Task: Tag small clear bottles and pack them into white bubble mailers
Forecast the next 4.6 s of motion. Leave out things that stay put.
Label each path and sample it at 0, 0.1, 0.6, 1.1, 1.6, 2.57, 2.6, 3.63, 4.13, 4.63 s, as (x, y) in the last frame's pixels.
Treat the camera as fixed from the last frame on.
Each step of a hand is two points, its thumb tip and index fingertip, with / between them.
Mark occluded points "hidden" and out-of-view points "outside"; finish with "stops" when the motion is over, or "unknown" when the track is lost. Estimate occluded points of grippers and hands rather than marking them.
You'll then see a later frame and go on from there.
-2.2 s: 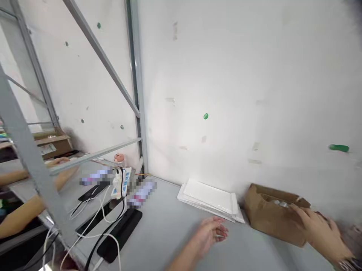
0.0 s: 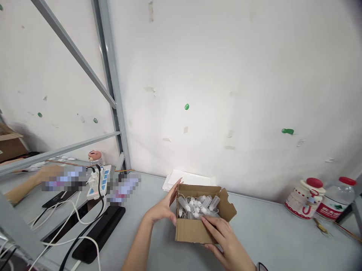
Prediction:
brown cardboard box: (203, 215) (203, 215) (204, 217) (183, 208) (201, 209) (187, 186) (185, 186) (166, 187) (167, 185) (169, 183)
pile of small clear bottles: (198, 207) (198, 207) (203, 210) (215, 213) (227, 216) (203, 215) stops
left hand: (179, 223)/(182, 180) (180, 233)/(180, 182) (189, 236)/(180, 192) (178, 232)/(159, 199) (195, 218)/(195, 182) (179, 193)/(173, 164) (177, 192)/(171, 164) (160, 201)/(164, 189) unknown
right hand: (207, 242)/(200, 218) (208, 241)/(202, 218) (212, 237)/(203, 221) (198, 217)/(195, 207) (221, 224)/(213, 221) (200, 233)/(216, 204) (199, 232)/(216, 204) (212, 243)/(226, 215) (225, 258)/(217, 237) (219, 217)/(215, 220)

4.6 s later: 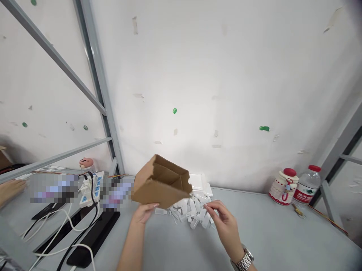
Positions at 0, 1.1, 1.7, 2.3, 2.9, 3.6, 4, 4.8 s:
brown cardboard box: (161, 183) hidden (242, 183) stops
white bubble mailer: (196, 182) (196, 182) (196, 182) (196, 182) (194, 168) (212, 246) (207, 242) (206, 241)
small clear bottle: hidden hidden hidden hidden hidden hidden (208, 205) (214, 200)
left hand: (158, 199)/(160, 194) (195, 198)/(193, 185) (170, 188)/(170, 184) (177, 192)/(177, 188) (179, 194)/(177, 185) (214, 230)/(210, 206) (206, 222)/(207, 227) (203, 220)/(202, 219)

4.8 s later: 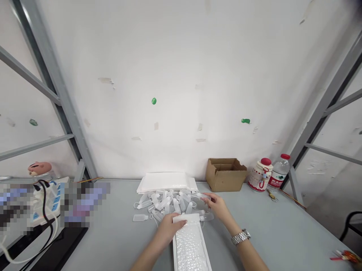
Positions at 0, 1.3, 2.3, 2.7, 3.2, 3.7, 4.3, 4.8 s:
white bubble mailer: (190, 244) (190, 242) (186, 245) (187, 243) (185, 248) (184, 247) (183, 246) (182, 249)
small clear bottle: (199, 196) (186, 207) (185, 215) (187, 211) (188, 215) (186, 216) hidden hidden
left hand: (187, 220)/(187, 218) (182, 209)/(186, 214) (180, 206)/(188, 214) (179, 204)/(186, 209) (180, 206)/(186, 207) (178, 205)/(183, 201) (178, 204)/(182, 201) (181, 206)/(187, 204)
right hand: (202, 197)/(201, 196) (191, 206)/(188, 200) (186, 215)/(190, 215) (188, 210)/(185, 207) (189, 209)/(190, 214) (184, 219)/(184, 210) (185, 215)/(184, 215) (182, 225)/(193, 239)

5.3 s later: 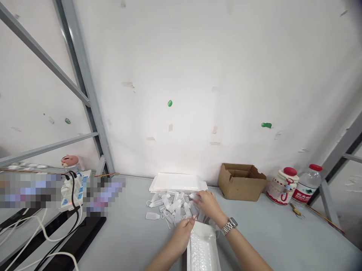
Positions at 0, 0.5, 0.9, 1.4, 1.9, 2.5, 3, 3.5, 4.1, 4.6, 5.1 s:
small clear bottle: (194, 197) (204, 209) (201, 214) (200, 223) hidden hidden hidden hidden hidden hidden hidden
small clear bottle: (214, 219) (214, 219) (214, 219) (214, 219) (214, 219) (214, 219) (211, 207) (206, 218) (203, 226) (204, 230) (201, 227)
left hand: (198, 214)/(202, 230) (193, 208)/(200, 212) (194, 210)/(199, 210) (190, 208)/(194, 206) (190, 208)/(194, 208) (192, 210)/(201, 221) (191, 208)/(197, 220) (193, 211)/(198, 222) (197, 214)/(203, 222) (196, 213)/(202, 219) (190, 210)/(196, 209)
right hand: (195, 197)/(195, 198) (204, 208)/(202, 207) (199, 216)/(198, 205) (198, 213)/(199, 220) (191, 226)/(196, 240) (222, 219)/(213, 213) (219, 210)/(221, 212) (213, 216)/(219, 219) (205, 214)/(212, 220) (201, 212)/(206, 218) (199, 213)/(202, 220)

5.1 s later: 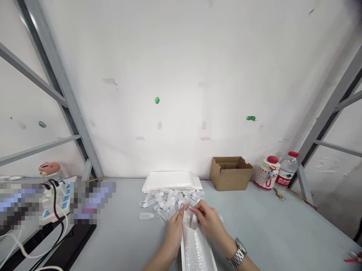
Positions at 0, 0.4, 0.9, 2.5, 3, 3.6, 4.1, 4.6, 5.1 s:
white bubble mailer: (197, 245) (190, 248) (186, 237) (270, 191) (250, 199) (252, 202) stops
white bubble mailer: (171, 180) (171, 180) (171, 180) (171, 180) (171, 180) (170, 180) (177, 171) (222, 243) (211, 245)
left hand: (184, 205)/(190, 204) (184, 206)/(188, 203) (176, 197)/(185, 196) (202, 229)/(207, 229) (204, 235)/(208, 231) (165, 195)/(167, 191) (170, 197)/(176, 197) (177, 201)/(193, 212) unknown
right hand: (192, 207)/(195, 214) (188, 226)/(200, 236) (190, 211)/(195, 196) (265, 199)/(263, 188) (227, 206)/(224, 199) (187, 186)/(185, 179) (194, 165)/(194, 168) (211, 207)/(214, 214) (216, 221)/(211, 218)

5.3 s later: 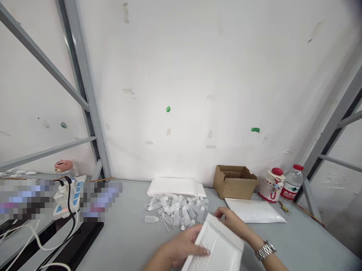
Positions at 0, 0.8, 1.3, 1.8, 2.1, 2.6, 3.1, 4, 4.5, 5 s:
white bubble mailer: (215, 248) (207, 241) (200, 249) (198, 247) (198, 246) (202, 245) (200, 246) stops
small clear bottle: (217, 227) (202, 213) (200, 224) hidden hidden hidden hidden hidden hidden hidden
left hand: (209, 257)/(215, 234) (198, 217)/(200, 215) (193, 214)/(194, 227) (192, 212)/(193, 225) (193, 213)/(191, 227) (196, 215)/(194, 230) unknown
right hand: (217, 219)/(215, 219) (206, 208)/(204, 207) (198, 219)/(199, 222) (194, 226)/(202, 239) (200, 211)/(204, 224) (203, 207)/(208, 210) (197, 216)/(199, 216) (191, 231)/(199, 246) (198, 211)/(197, 211) (200, 210)/(199, 210)

